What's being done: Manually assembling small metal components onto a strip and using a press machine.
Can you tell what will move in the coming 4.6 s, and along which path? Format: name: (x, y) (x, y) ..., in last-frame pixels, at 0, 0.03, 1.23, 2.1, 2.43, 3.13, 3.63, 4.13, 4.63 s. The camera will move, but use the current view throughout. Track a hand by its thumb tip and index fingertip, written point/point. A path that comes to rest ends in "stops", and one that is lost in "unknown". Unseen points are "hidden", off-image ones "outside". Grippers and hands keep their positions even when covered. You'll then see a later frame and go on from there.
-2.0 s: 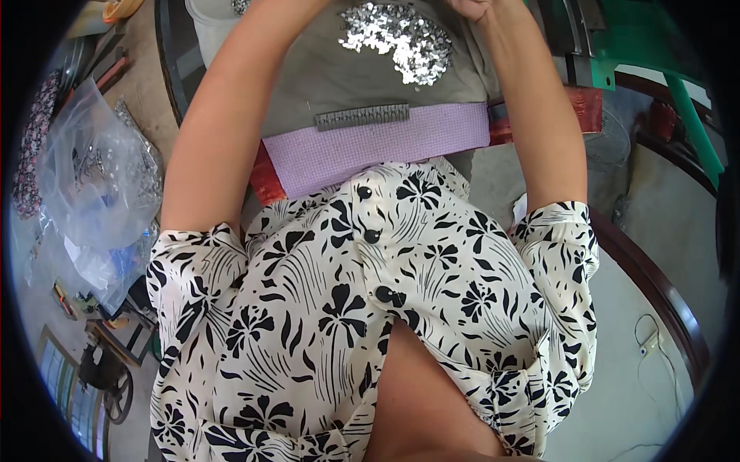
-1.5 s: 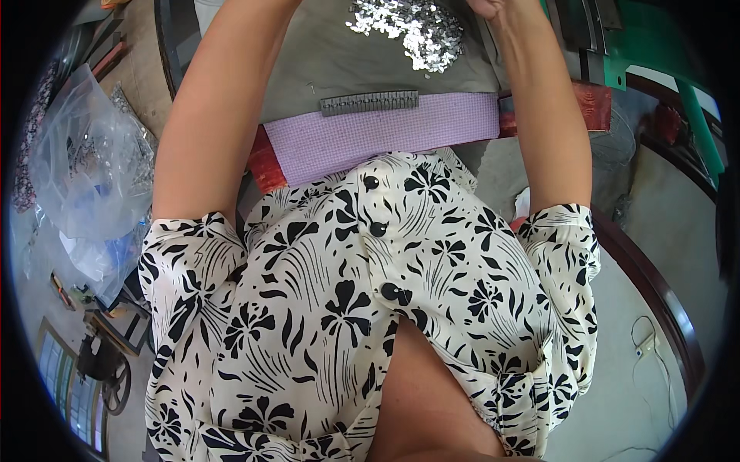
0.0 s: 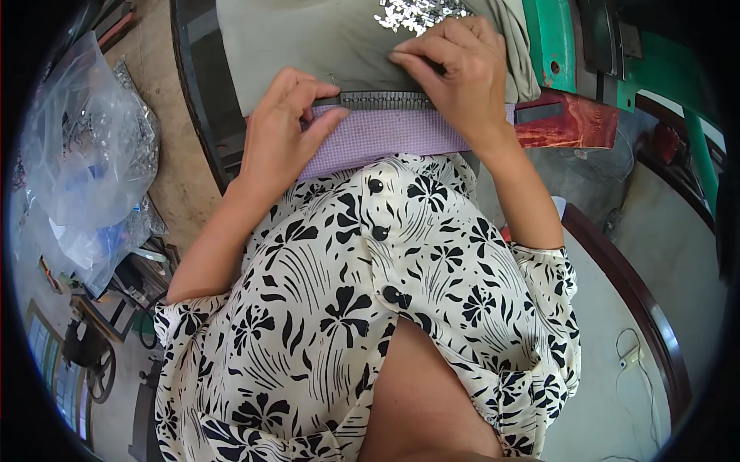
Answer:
left hand: (337, 113)/(329, 91) (338, 113)/(330, 91) (343, 111)/(334, 93) (344, 110)/(337, 92) (344, 110)/(338, 92) (323, 81)/(321, 69) (325, 79)/(327, 67) (327, 82)/(324, 72) (318, 82)/(318, 68)
right hand: (402, 55)/(411, 50) (399, 58)/(407, 53) (349, 92)/(354, 77) (360, 92)/(368, 78) (369, 89)/(375, 77) (381, 89)/(385, 81) (385, 89)/(390, 79) (407, 84)/(412, 78) (392, 87)/(398, 76)

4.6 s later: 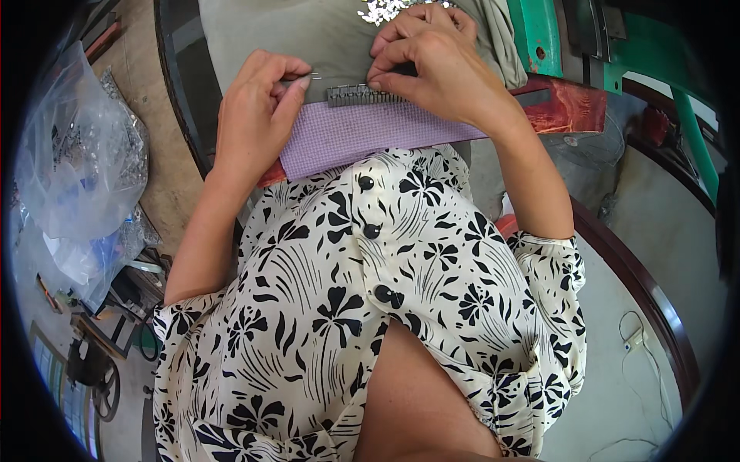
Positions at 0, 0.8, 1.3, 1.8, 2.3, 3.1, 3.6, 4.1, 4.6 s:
thin metal pin: (313, 74) (320, 79) (357, 20) (309, 71) (310, 90) hidden hidden hidden hidden
left hand: (301, 84)/(300, 70) (309, 84)/(303, 77) (347, 16)/(345, 42) (299, 78)/(296, 73) (300, 103)/(299, 85) (341, 104)/(339, 50) (338, 102)/(335, 46) (342, 105)/(335, 40) (333, 102)/(322, 37)
right hand: (376, 84)/(381, 73) (365, 85)/(372, 75) (366, 31)/(362, 19) (379, 72)/(382, 61) (372, 86)/(377, 79) (402, 127)/(405, 118) (403, 130)/(405, 121) stops

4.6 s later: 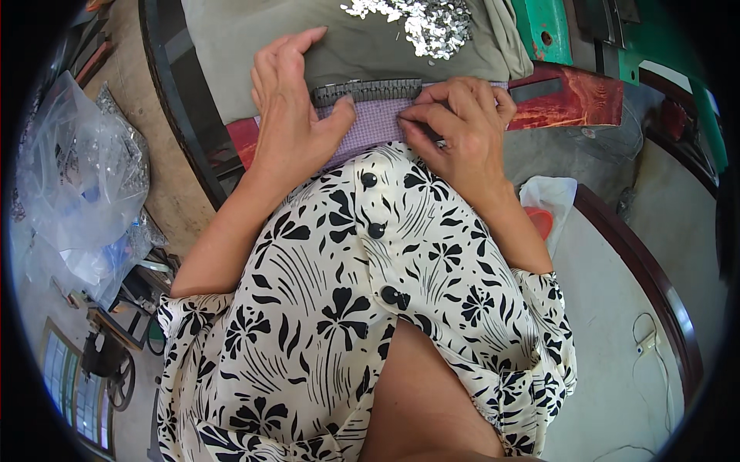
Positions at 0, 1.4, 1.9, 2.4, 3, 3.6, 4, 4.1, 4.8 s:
dark metal link strip: (368, 90) (371, 90) (371, 90) (371, 90) (371, 90) (371, 90) (369, 91) (371, 91) (369, 127)
left hand: (335, 96)/(318, 30) (304, 95)/(297, 85) (316, 53)/(308, 48) (322, 48)/(321, 26) (363, 44)/outside (316, 114)/(305, 87) (317, 113)/(308, 85) (318, 114)/(309, 86) (321, 150)/(309, 126)
right hand: (406, 126)/(411, 117) (412, 43)/(419, 35) (386, 69)/(392, 59) (383, 77)/(387, 63) (384, 39)/(392, 27) (396, 80)/(400, 69) (425, 101)/(429, 78) (425, 104)/(428, 81) (394, 99)/(393, 87)

